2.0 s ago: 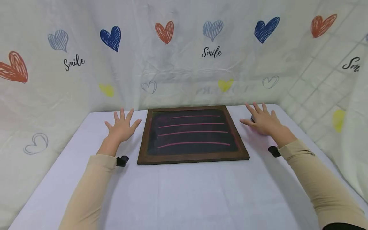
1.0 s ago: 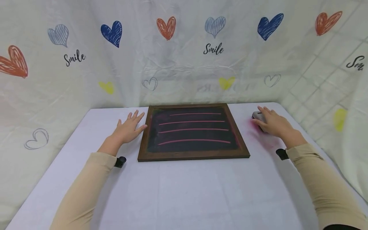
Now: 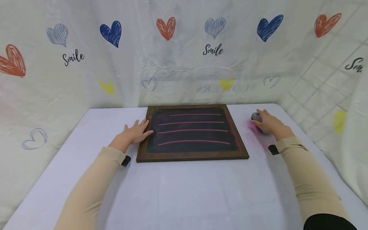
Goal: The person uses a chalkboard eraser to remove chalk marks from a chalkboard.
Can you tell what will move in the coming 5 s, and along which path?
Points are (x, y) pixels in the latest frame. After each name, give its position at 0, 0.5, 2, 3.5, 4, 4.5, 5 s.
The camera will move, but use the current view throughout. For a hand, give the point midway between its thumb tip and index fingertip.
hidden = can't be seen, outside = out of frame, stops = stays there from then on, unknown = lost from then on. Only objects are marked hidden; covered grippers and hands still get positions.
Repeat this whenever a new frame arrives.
gray chalkboard eraser: (258, 120) (258, 120) (237, 125) (229, 139) (222, 139) (214, 139) (203, 140)
right hand: (261, 115) (263, 118) (243, 123) (233, 140) (225, 141) (217, 140) (207, 141)

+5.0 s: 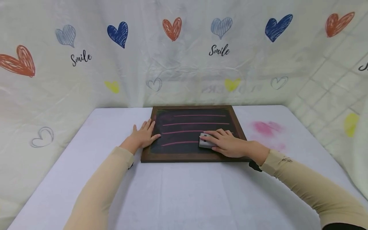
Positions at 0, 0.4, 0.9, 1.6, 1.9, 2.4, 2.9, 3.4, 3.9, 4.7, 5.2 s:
gray chalkboard eraser: (208, 141) (198, 141) (184, 140) (164, 142) (170, 142) (214, 138) (222, 139) (191, 139) (162, 144) (213, 141) (222, 140)
right hand: (212, 143) (201, 142) (186, 142) (166, 145) (173, 144) (217, 141) (225, 141) (193, 142) (165, 146) (215, 143) (224, 142)

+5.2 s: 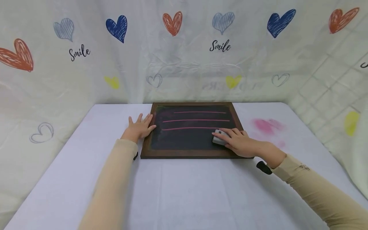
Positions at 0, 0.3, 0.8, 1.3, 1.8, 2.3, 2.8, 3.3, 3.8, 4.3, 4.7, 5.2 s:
gray chalkboard eraser: (221, 137) (220, 137) (215, 135) (190, 134) (167, 142) (167, 141) (175, 142) (220, 138) (220, 137) (214, 136) (180, 139) (188, 139)
right hand: (224, 139) (223, 139) (218, 137) (191, 136) (169, 145) (169, 145) (178, 145) (223, 139) (223, 139) (216, 138) (181, 142) (190, 142)

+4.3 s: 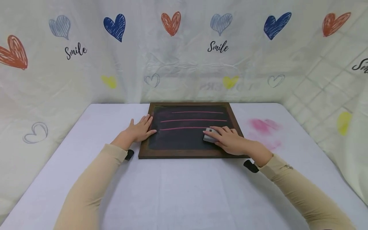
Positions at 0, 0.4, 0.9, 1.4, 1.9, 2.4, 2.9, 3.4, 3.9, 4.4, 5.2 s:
gray chalkboard eraser: (212, 135) (178, 139) (186, 139) (223, 130) (229, 125) (200, 124) (167, 125) (170, 125) (213, 124) (206, 123) (157, 130)
right hand: (214, 137) (180, 142) (189, 141) (226, 130) (231, 126) (202, 125) (169, 127) (173, 127) (216, 125) (209, 124) (160, 131)

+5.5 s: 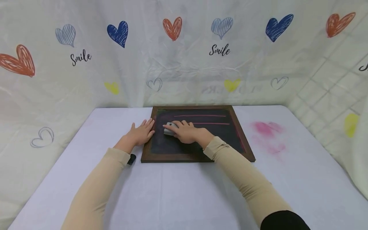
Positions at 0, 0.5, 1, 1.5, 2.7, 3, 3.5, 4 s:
gray chalkboard eraser: (171, 129) (214, 123) (227, 119) (222, 118) (163, 122) (180, 120) (221, 118) (209, 117)
right hand: (173, 131) (217, 123) (229, 118) (225, 117) (165, 123) (182, 120) (224, 118) (212, 116)

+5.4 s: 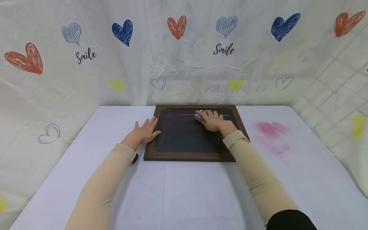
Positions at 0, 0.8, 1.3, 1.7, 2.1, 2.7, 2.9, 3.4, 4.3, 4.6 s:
gray chalkboard eraser: (201, 117) (194, 120) (189, 121) (221, 117) (228, 113) (225, 111) (224, 112) (215, 111) (186, 111) (171, 114)
right hand: (204, 116) (197, 120) (193, 121) (225, 117) (232, 112) (231, 109) (229, 109) (221, 108) (189, 109) (175, 113)

